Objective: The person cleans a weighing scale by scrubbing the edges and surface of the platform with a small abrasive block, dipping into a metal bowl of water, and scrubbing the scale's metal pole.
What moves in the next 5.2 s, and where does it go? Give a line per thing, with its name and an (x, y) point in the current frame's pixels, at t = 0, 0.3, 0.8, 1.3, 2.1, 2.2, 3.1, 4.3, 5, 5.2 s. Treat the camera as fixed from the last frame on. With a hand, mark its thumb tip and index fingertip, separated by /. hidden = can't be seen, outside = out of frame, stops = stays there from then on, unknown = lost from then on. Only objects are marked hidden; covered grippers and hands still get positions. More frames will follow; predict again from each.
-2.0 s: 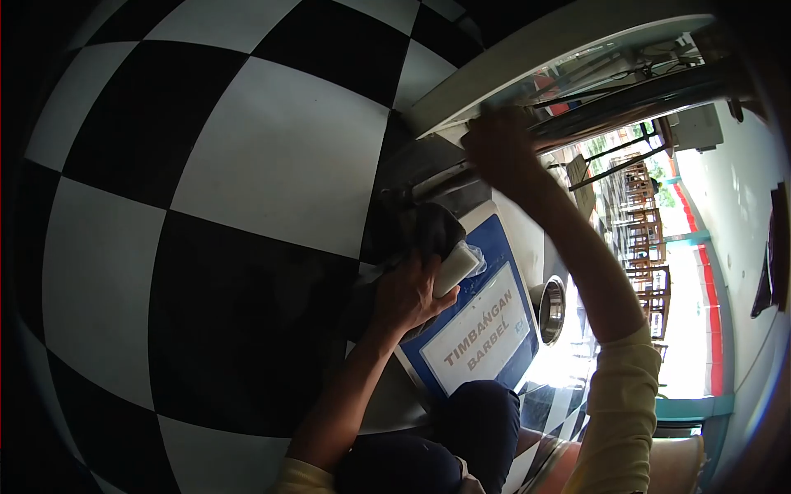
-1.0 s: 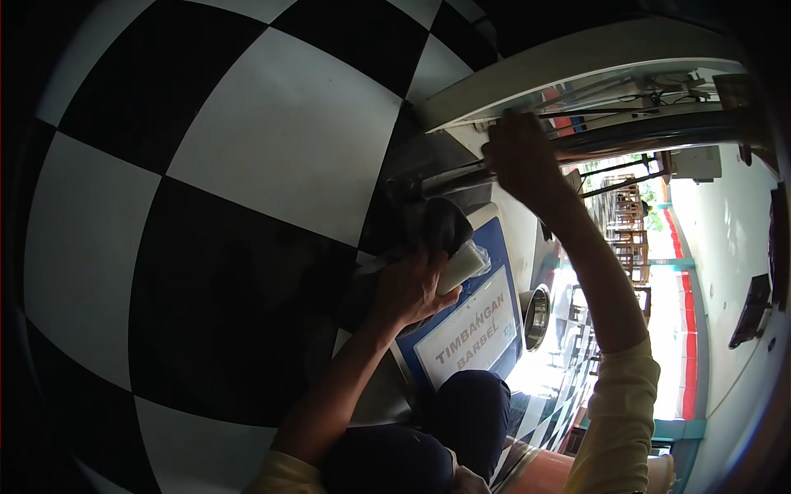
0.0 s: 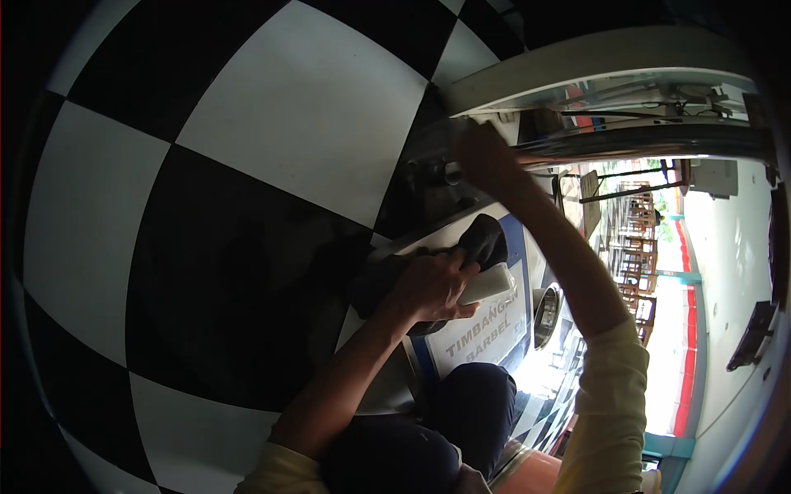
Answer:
right hand: (458, 157)/(464, 154) (471, 146)/(475, 140) (459, 147)/(461, 139) (454, 160)/(457, 155) (432, 177)/(431, 170) (427, 166)/(428, 162) (416, 155)/(424, 154) (422, 179)/(416, 173) (463, 204)/(455, 191) (456, 198)/(446, 185)

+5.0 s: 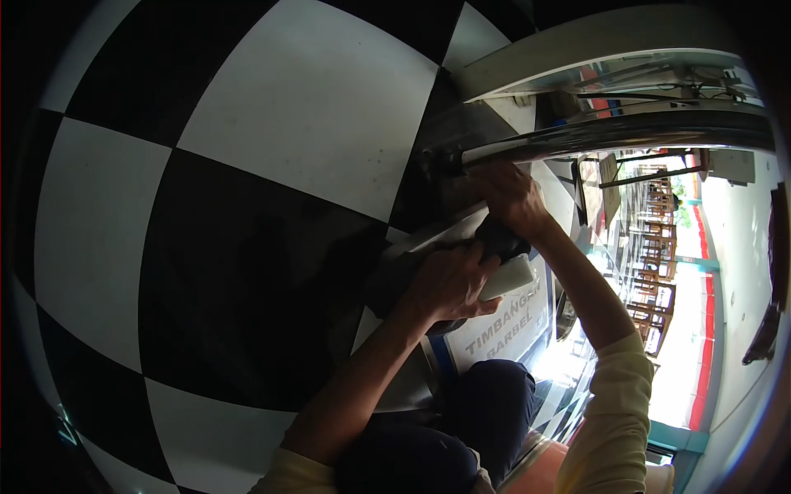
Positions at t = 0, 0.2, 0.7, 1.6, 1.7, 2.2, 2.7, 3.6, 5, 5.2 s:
white sponge block in plastic wrap with dark cloth: (506, 273) (505, 273) (505, 273) (487, 272) (488, 272) (472, 271) (469, 272) (472, 271) (480, 273) (486, 273)
small abrasive piece: hidden hidden hidden hidden hidden hidden hidden (514, 164) (549, 159) (596, 158)
left hand: (497, 301)/(481, 269) (498, 301)/(481, 270) (498, 301)/(482, 270) (486, 300)/(474, 267) (490, 299)/(477, 268) (477, 299)/(467, 261) (473, 298)/(467, 258) (480, 301)/(464, 263) (485, 298)/(473, 267) (490, 298)/(477, 269)
right hand: (481, 195)/(472, 182) (474, 188)/(463, 175) (493, 192)/(491, 182) (490, 173)/(488, 164) (492, 167)/(489, 159) (470, 141)/(465, 136) (478, 178)/(489, 165) (517, 162)/(515, 159) (549, 163)/(550, 161) (584, 172)/(600, 168)

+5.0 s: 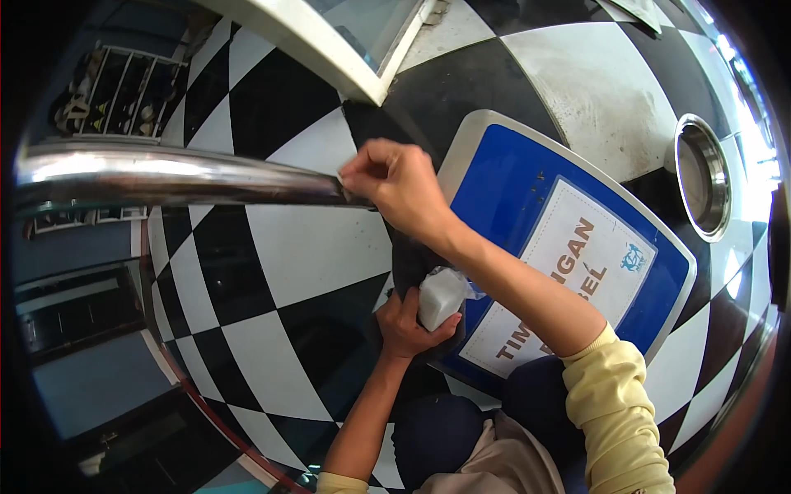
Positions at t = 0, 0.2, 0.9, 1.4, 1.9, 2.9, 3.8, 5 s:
small abrasive piece: (342, 180) (286, 198) (370, 204) (368, 201) (343, 213) (358, 217) (336, 217) (333, 211)
left hand: (460, 315)/(423, 296) (460, 315)/(423, 298) (456, 315)/(420, 296) (456, 315)/(419, 296) (448, 316)/(418, 297) (443, 322)/(414, 303) (444, 324)/(415, 303) (443, 329)/(415, 304)
right hand: (351, 179)/(350, 176) (318, 202)/(296, 200) (392, 218)/(376, 213) (390, 215)/(370, 210) (371, 219)/(345, 218) (384, 220)/(349, 223) (361, 231)/(335, 223) (355, 225)/(334, 219)

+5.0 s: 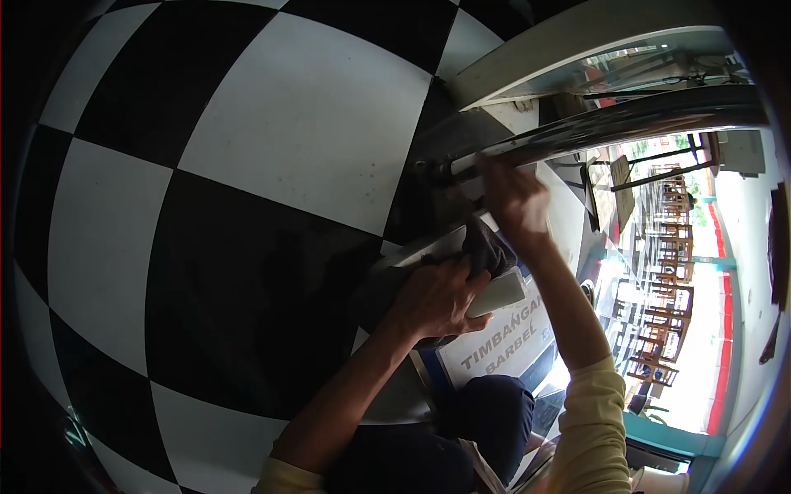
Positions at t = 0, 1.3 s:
small abrasive piece: (481, 158) (489, 178)
right hand: (479, 184)/(478, 164) (494, 196)/(482, 178)

